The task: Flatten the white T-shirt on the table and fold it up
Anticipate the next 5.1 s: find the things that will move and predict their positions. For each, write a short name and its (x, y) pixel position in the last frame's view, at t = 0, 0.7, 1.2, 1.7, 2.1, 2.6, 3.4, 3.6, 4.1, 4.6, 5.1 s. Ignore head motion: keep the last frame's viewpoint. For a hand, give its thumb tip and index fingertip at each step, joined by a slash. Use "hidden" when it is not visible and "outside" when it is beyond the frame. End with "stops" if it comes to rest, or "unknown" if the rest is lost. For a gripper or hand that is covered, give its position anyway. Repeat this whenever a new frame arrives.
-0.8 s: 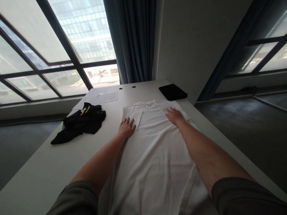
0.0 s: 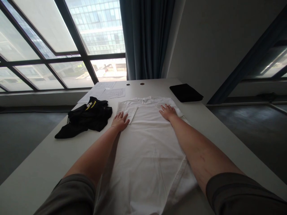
white T-shirt: (149, 146) (149, 143) (148, 143) (148, 143) (148, 142) (149, 140) (146, 140) (146, 139) (147, 141) (150, 142) (151, 147)
left hand: (129, 120)/(127, 114) (129, 118)/(128, 113) (128, 118)/(128, 113) (128, 118)/(127, 112) (128, 118)/(127, 113) (130, 109)/(128, 106) (122, 103)/(117, 101) (128, 108)/(124, 103) (128, 128)/(129, 120) (128, 128)/(128, 121) (131, 174)/(136, 161)
right hand: (159, 110)/(161, 106) (160, 106)/(160, 106) (160, 111)/(160, 109) (168, 118)/(165, 116) (166, 113)/(167, 109) (164, 105)/(166, 102) (163, 107)/(165, 103) (163, 107)/(165, 103) (163, 109)/(162, 109) (178, 172)/(170, 158) outside/(204, 213)

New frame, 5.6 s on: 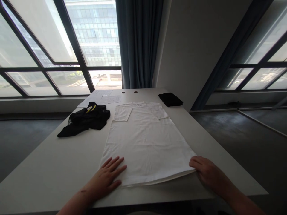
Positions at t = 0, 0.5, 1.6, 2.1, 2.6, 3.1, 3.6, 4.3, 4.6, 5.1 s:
left hand: (119, 181)/(127, 167) (121, 165)/(124, 156) (166, 167)/(162, 153) (143, 173)/(145, 159) (125, 152)/(123, 144) (120, 145)/(117, 137) (115, 149)/(113, 140) (108, 153)/(106, 144) (107, 152)/(107, 144) (104, 148)/(107, 141)
right hand: (198, 169)/(190, 169) (189, 163)/(184, 157) (169, 145)/(166, 137) (173, 148)/(170, 140) (166, 142)/(167, 135) (163, 141)/(164, 133) (164, 144)/(165, 135) stops

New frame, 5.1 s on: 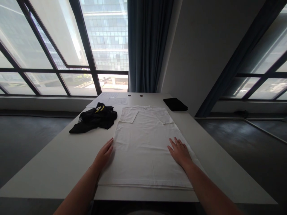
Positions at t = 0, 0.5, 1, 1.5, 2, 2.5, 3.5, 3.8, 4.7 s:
white T-shirt: (146, 142) (146, 142) (149, 138) (153, 137) (157, 139) (160, 141) (157, 143) (155, 142) (149, 142)
left hand: (112, 146)/(114, 140) (113, 136)/(114, 133) (113, 137)/(113, 135) (113, 148)/(109, 150) (130, 151)/(127, 150) (149, 165)/(149, 152) (138, 179)/(144, 163) (138, 175)/(142, 163) (199, 181)/(204, 181)
right hand: (170, 147)/(171, 140) (137, 127)/(137, 127) (120, 116)/(121, 115) (124, 113)/(123, 112) (137, 107)/(137, 107) (142, 115)/(144, 113) (177, 128)/(174, 126) (176, 127)/(173, 125) (185, 119)/(178, 122)

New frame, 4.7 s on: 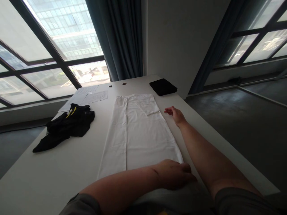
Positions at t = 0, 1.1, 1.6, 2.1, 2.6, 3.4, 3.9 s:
white T-shirt: (140, 134) (131, 138) (132, 138) (131, 140) (128, 137) (126, 136) (127, 142)
left hand: (189, 184)/(195, 182) (131, 185)/(134, 190) (125, 192)/(130, 192) (129, 207)/(130, 198) (126, 190)/(127, 188) (93, 199)/(106, 189) (95, 199)/(106, 192)
right hand: (172, 105)/(165, 110) (133, 103)/(132, 104) (132, 111)/(133, 109) (131, 113)/(129, 110) (143, 163)/(136, 163) (150, 182)/(140, 174) (156, 196)/(149, 190)

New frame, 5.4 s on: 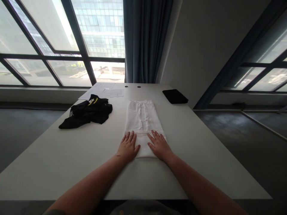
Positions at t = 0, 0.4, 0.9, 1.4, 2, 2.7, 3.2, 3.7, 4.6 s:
white T-shirt: (143, 127) (144, 128) (144, 128) (143, 141) (144, 144) (143, 146) (143, 145) (144, 152) (144, 152)
left hand: (138, 145)/(135, 134) (126, 145)/(125, 135) (125, 151)/(125, 146) (116, 171)/(119, 168) (127, 125)/(127, 122) (131, 111)/(130, 107) (128, 111)/(127, 110) (121, 132)/(127, 132) (126, 130)/(125, 129)
right hand: (149, 143)/(148, 134) (163, 139)/(164, 131) (167, 148)/(165, 145) (170, 170)/(168, 170) (157, 127)/(155, 124) (153, 110)/(153, 106) (156, 111)/(157, 109) (163, 131)/(158, 131) (157, 132)/(160, 133)

